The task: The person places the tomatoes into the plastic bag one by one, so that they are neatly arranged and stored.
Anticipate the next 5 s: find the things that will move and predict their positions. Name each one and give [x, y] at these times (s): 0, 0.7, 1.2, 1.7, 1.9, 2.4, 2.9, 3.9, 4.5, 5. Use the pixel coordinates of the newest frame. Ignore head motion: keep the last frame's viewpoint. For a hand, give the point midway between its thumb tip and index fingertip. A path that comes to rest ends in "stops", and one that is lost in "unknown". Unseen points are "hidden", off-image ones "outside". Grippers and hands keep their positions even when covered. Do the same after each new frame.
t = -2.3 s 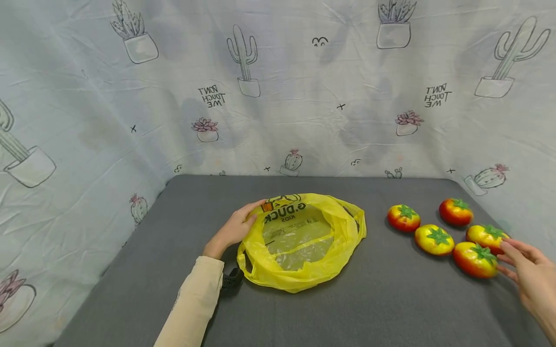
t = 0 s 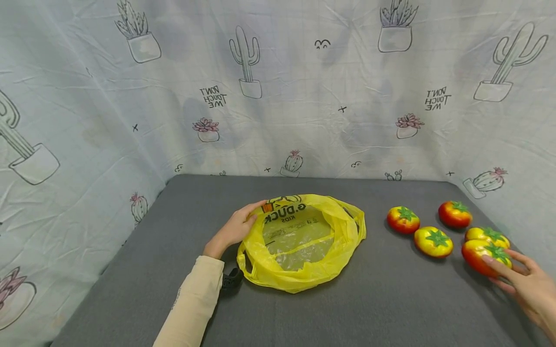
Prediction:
red and yellow tomato: [486, 258] [473, 236] [450, 227] [429, 221] [420, 219] [403, 219] [386, 216] [359, 215] [345, 216] [337, 213]
right hand: [504, 253] [485, 229] [459, 222] [435, 217] [427, 215] [410, 215] [393, 212] [365, 211] [350, 213] [341, 209]

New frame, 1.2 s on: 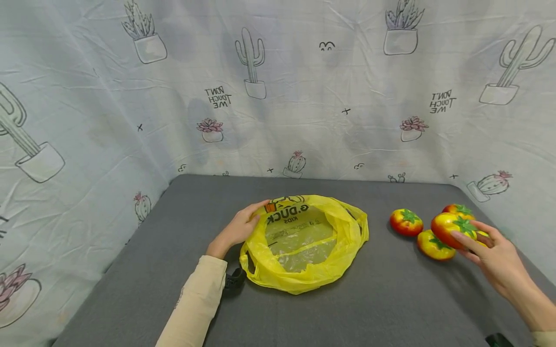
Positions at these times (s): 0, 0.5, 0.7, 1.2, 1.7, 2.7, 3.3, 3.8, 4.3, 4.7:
red and yellow tomato: [453, 230] [433, 224] [423, 222] [406, 221] [389, 219] [362, 217] [348, 218] [340, 214] [331, 211] [324, 211]
right hand: [463, 225] [438, 220] [431, 218] [413, 218] [396, 215] [369, 213] [353, 215] [344, 211] [335, 208] [328, 207]

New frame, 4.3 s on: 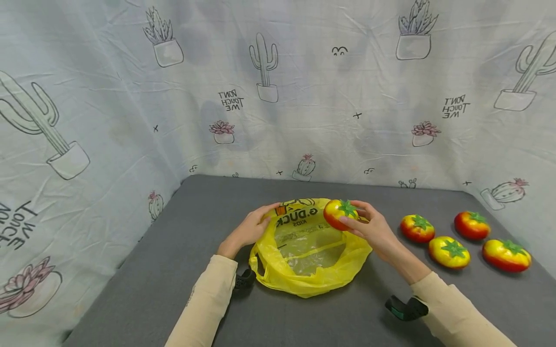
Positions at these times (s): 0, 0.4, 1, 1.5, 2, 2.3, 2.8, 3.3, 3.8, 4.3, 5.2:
red and yellow tomato: [341, 214] [334, 214] [327, 215] [320, 217] [314, 220] [311, 220] [305, 223] [300, 225] [296, 228] [292, 229] [288, 230]
right hand: [345, 211] [337, 210] [329, 210] [321, 213] [314, 216] [311, 217] [306, 219] [299, 220] [295, 223] [290, 225] [285, 225]

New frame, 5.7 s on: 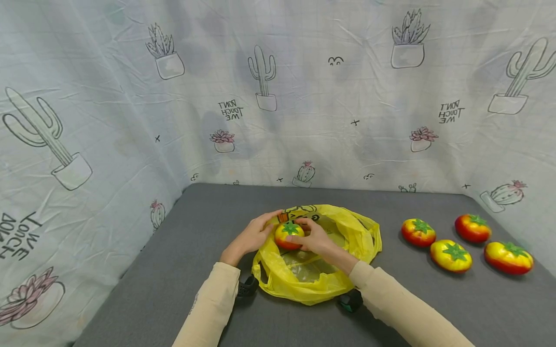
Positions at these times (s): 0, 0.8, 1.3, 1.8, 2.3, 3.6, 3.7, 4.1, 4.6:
right hand: [288, 230] [301, 226] [314, 219] [322, 217] unknown

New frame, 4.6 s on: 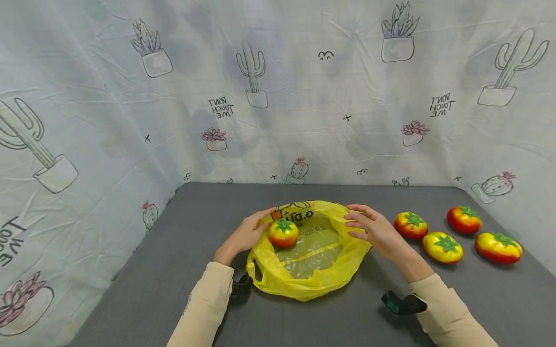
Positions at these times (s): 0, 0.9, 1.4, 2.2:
right hand: [347, 211] [371, 201] [384, 197] [399, 192]

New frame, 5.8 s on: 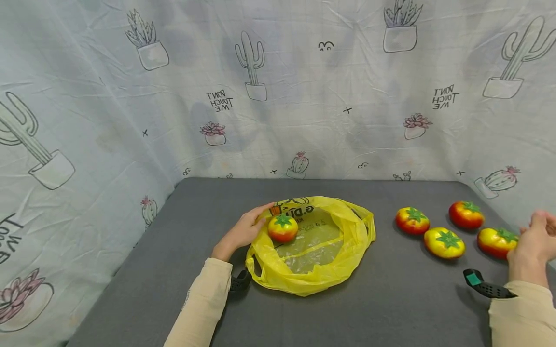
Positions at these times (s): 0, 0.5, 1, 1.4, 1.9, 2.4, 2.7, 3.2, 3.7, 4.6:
red and yellow tomato: [498, 243] [498, 243] [498, 243] [498, 243] [497, 242] [498, 242] [501, 242] [510, 236] [506, 228] [457, 207]

